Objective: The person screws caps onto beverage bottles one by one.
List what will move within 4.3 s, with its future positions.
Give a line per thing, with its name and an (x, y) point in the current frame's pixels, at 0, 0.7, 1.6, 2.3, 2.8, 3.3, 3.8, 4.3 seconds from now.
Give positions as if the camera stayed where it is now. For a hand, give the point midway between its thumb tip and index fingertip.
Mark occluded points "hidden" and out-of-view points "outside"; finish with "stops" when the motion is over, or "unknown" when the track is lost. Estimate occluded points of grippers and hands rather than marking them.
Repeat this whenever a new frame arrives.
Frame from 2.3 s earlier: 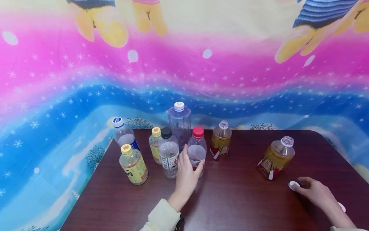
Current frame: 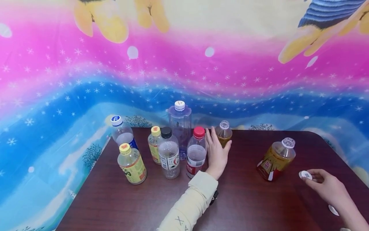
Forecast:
amber tea bottle: (223, 138) (228, 148) (222, 177) (214, 180) stops
white bottle cap: (305, 175) (311, 164) (262, 163) (226, 162) (218, 163) stops
left hand: (224, 134) (231, 144) (227, 171) (219, 175) stops
right hand: (309, 176) (315, 163) (264, 162) (226, 163) (218, 164) (218, 164) (219, 165) (216, 164)

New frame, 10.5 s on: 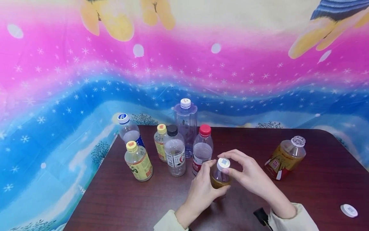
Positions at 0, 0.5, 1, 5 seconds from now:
amber tea bottle: (220, 178) (219, 179) (220, 180) (236, 146)
white bottle cap: (224, 163) (224, 163) (223, 163) (240, 128)
left hand: (225, 173) (224, 173) (225, 174) (296, 150)

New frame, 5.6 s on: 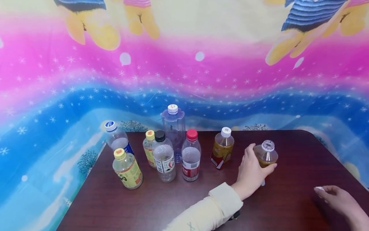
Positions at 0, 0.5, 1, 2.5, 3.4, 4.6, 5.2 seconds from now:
amber tea bottle: (264, 160) (237, 184) (216, 183) stops
white bottle cap: hidden (294, 173) (262, 162) (216, 167) stops
left hand: (269, 155) (244, 177) (223, 176) stops

